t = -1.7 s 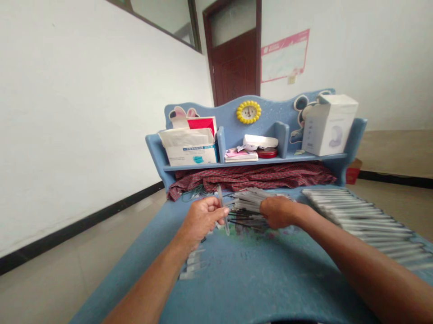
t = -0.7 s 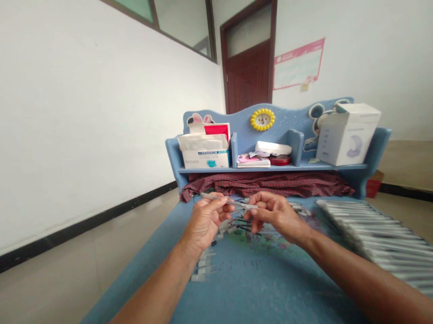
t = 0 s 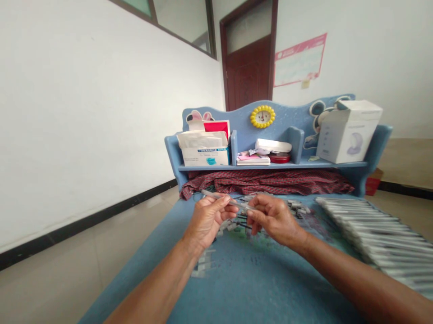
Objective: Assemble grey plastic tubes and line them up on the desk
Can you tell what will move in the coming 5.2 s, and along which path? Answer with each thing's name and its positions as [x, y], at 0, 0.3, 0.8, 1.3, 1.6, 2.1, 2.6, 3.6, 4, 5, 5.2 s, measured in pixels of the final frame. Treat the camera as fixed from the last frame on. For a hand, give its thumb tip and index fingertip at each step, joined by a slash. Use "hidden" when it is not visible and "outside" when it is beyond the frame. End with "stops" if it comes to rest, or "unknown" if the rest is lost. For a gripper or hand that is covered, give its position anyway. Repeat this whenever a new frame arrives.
grey plastic pen tube: [227, 200] [230, 200] [233, 214] [274, 206] [365, 217] hidden hidden hidden hidden hidden hidden
translucent pen cap: [246, 207] [246, 206] [236, 235] [267, 209] hidden hidden hidden hidden hidden hidden hidden
left hand: [233, 199]/[230, 200] [232, 198]/[230, 200] [239, 199]/[233, 207] [248, 205]/[244, 216] [254, 215]/[248, 229] [255, 217]/[249, 230] [244, 207]/[241, 219] [240, 209]/[237, 220] [245, 219]/[253, 211] [225, 211]/[229, 210] [222, 209]/[226, 208]
right hand: [246, 213]/[250, 214] [244, 212]/[249, 214] [245, 214]/[230, 203] [289, 205]/[284, 207] [388, 213]/[378, 218] [395, 219]/[381, 224] [297, 220]/[298, 218] unknown

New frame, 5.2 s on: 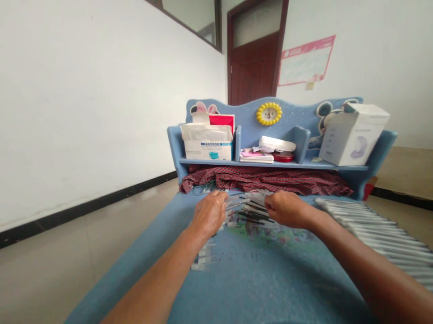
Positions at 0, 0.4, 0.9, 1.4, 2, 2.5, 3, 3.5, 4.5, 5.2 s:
grey plastic pen tube: hidden hidden hidden [236, 194] [234, 193] [233, 192] [237, 193] [238, 196] [242, 201] [244, 205]
right hand: [273, 208]/[272, 214] [271, 207]/[270, 211] [264, 203]/[262, 207] [262, 219]/[263, 221] [259, 217]/[258, 219] [264, 214]/[264, 216] [269, 212]/[269, 215] [262, 208]/[260, 209] [256, 193]/[258, 190] [253, 199]/[256, 197]

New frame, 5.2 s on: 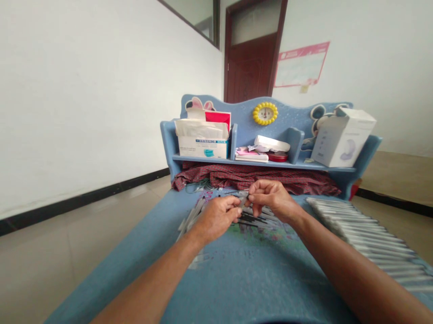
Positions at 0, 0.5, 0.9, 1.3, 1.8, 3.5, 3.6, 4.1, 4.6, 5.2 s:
grey plastic pen tube: [239, 204] [240, 207] [240, 208] [240, 208] [240, 207] [239, 204] [239, 206] [228, 210] [214, 196] [206, 192]
left hand: [241, 211]/[245, 210] [242, 215]/[246, 217] [241, 216]/[243, 222] [240, 216]/[242, 222] [240, 216]/[242, 224] [243, 211]/[242, 212] [243, 212]/[242, 214] [236, 202]/[234, 206] [219, 188]/[215, 193] [210, 183]/[207, 189]
right hand: [248, 198]/[251, 196] [250, 206]/[252, 201] [247, 206]/[252, 210] [247, 203]/[253, 210] [245, 202]/[257, 214] [244, 203]/[258, 210] [245, 201]/[258, 209] [251, 204]/[259, 210] [239, 228]/[238, 232] [228, 226]/[227, 227]

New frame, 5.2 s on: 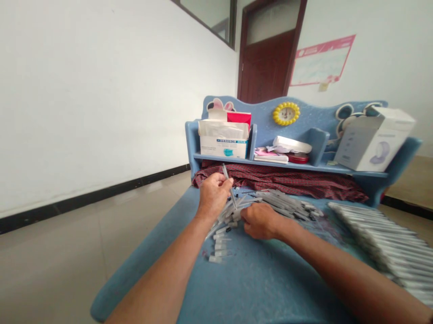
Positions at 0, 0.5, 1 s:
grey plastic pen tube: [230, 188] [237, 188] [239, 189]
right hand: [249, 223]/[247, 223] [254, 214]/[255, 206] [251, 217]/[252, 212]

